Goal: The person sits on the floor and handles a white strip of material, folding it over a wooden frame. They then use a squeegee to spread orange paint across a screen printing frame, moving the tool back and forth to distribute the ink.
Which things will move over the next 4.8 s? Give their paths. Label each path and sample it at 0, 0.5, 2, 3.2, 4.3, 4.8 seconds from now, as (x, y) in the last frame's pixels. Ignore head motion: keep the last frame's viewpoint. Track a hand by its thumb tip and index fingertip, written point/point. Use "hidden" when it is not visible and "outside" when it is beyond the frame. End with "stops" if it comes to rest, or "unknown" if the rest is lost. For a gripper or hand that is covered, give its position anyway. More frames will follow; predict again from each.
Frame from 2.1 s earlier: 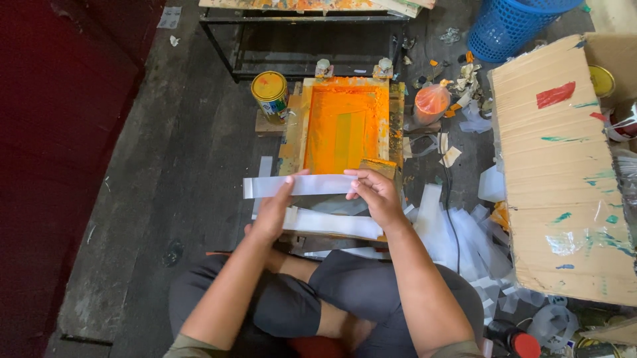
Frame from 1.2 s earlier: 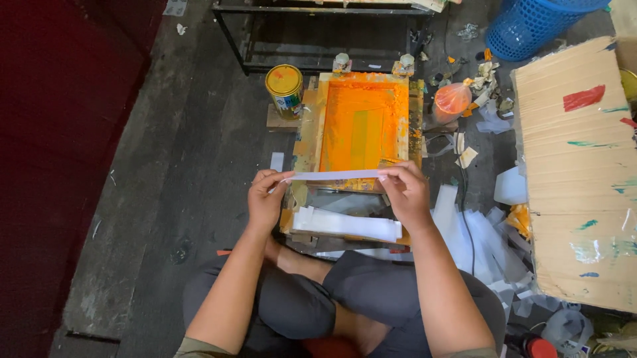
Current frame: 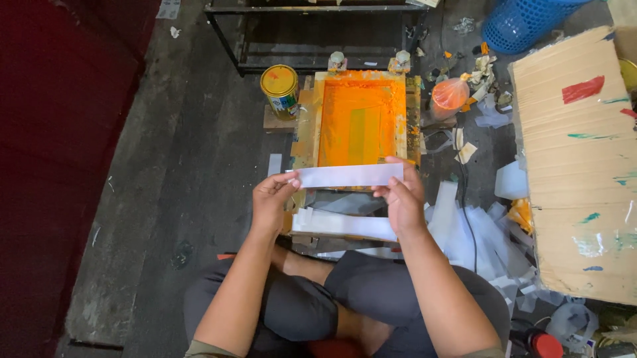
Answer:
white translucent ribbon strip: (346, 176) (377, 202) (333, 180) (299, 196) (318, 188) (333, 181)
left hand: (299, 181)/(295, 172) (327, 200)/(324, 186) (292, 178)/(286, 170) (316, 191)/(325, 170) (311, 183)/(290, 190) (297, 178)/(294, 178)
right hand: (389, 177)/(390, 159) (349, 198)/(342, 180) (377, 178)/(375, 168) (351, 194)/(349, 185) (372, 183)/(371, 175) (387, 176)/(388, 171)

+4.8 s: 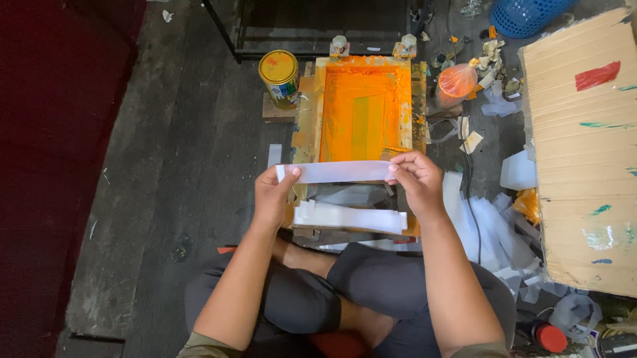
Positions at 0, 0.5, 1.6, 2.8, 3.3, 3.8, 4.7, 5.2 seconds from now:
white translucent ribbon strip: (336, 172) (341, 162) (345, 159) (353, 172) (374, 182) (382, 197) (337, 171) (336, 168)
left hand: (299, 169)/(296, 169) (292, 166)/(290, 161) (296, 171)/(292, 161) (303, 175)/(295, 159) (318, 187)/(314, 168) (336, 204)/(335, 189) (287, 168)/(278, 158) (283, 166)/(272, 152)
right hand: (393, 166)/(393, 161) (397, 163)/(396, 159) (398, 165)/(401, 161) (402, 177)/(386, 156) (376, 185)/(365, 161) (347, 192)/(338, 179) (379, 171)/(376, 160) (391, 169)/(382, 158)

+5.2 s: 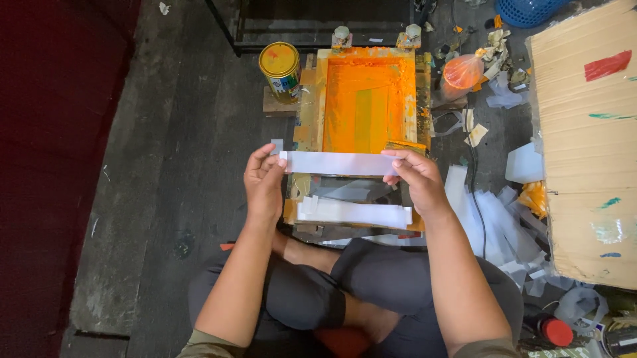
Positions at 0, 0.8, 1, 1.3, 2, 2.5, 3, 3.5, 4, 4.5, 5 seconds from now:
white translucent ribbon strip: (338, 163) (332, 163) (322, 168) (293, 184) (303, 179) (338, 162) (341, 157) (344, 155) (349, 157) (364, 168) (388, 194)
left hand: (285, 161)/(274, 147) (243, 167)/(285, 136) (263, 171)/(297, 139) (330, 186)/(333, 157) (315, 173)/(328, 161) (290, 158)/(296, 152) (288, 161)/(286, 156) (286, 170)/(289, 156) (296, 166)/(291, 154) (309, 174)/(307, 162) (341, 200)/(339, 187)
right hand: (395, 163)/(386, 152) (386, 165)/(384, 154) (376, 169)/(376, 158) (347, 190)/(347, 179) (361, 180)/(361, 169) (392, 161)/(393, 150) (392, 157)/(395, 150) (401, 160)/(403, 156) (400, 159)/(414, 147) (394, 167)/(375, 150) (346, 190)/(337, 175)

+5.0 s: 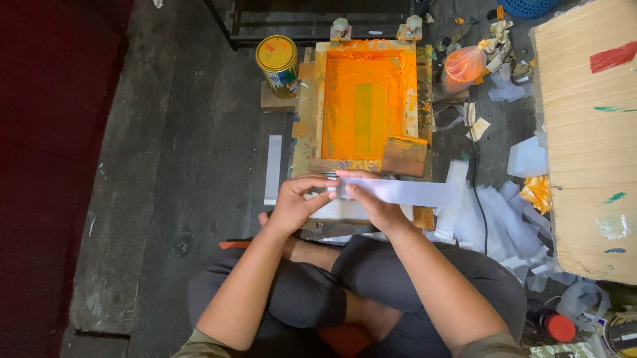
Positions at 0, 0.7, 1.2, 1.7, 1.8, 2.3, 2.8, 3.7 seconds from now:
white translucent ribbon strip: (389, 191) (352, 168) (339, 158) (323, 167) (315, 173) (281, 191) (321, 180) (264, 160)
left hand: (341, 197)/(339, 183) (302, 164)/(294, 157) (290, 159)/(282, 154) (286, 171)/(304, 140) (302, 178)/(317, 145) (347, 185)/(336, 179) (315, 172)/(288, 186) (235, 184)/(230, 177)
right hand: (346, 187)/(337, 172) (376, 168)/(368, 155) (399, 157)/(390, 149) (387, 162)/(379, 152) (379, 166)/(370, 155) (342, 193)/(332, 179) (376, 181)/(370, 164) (300, 136)/(297, 134)

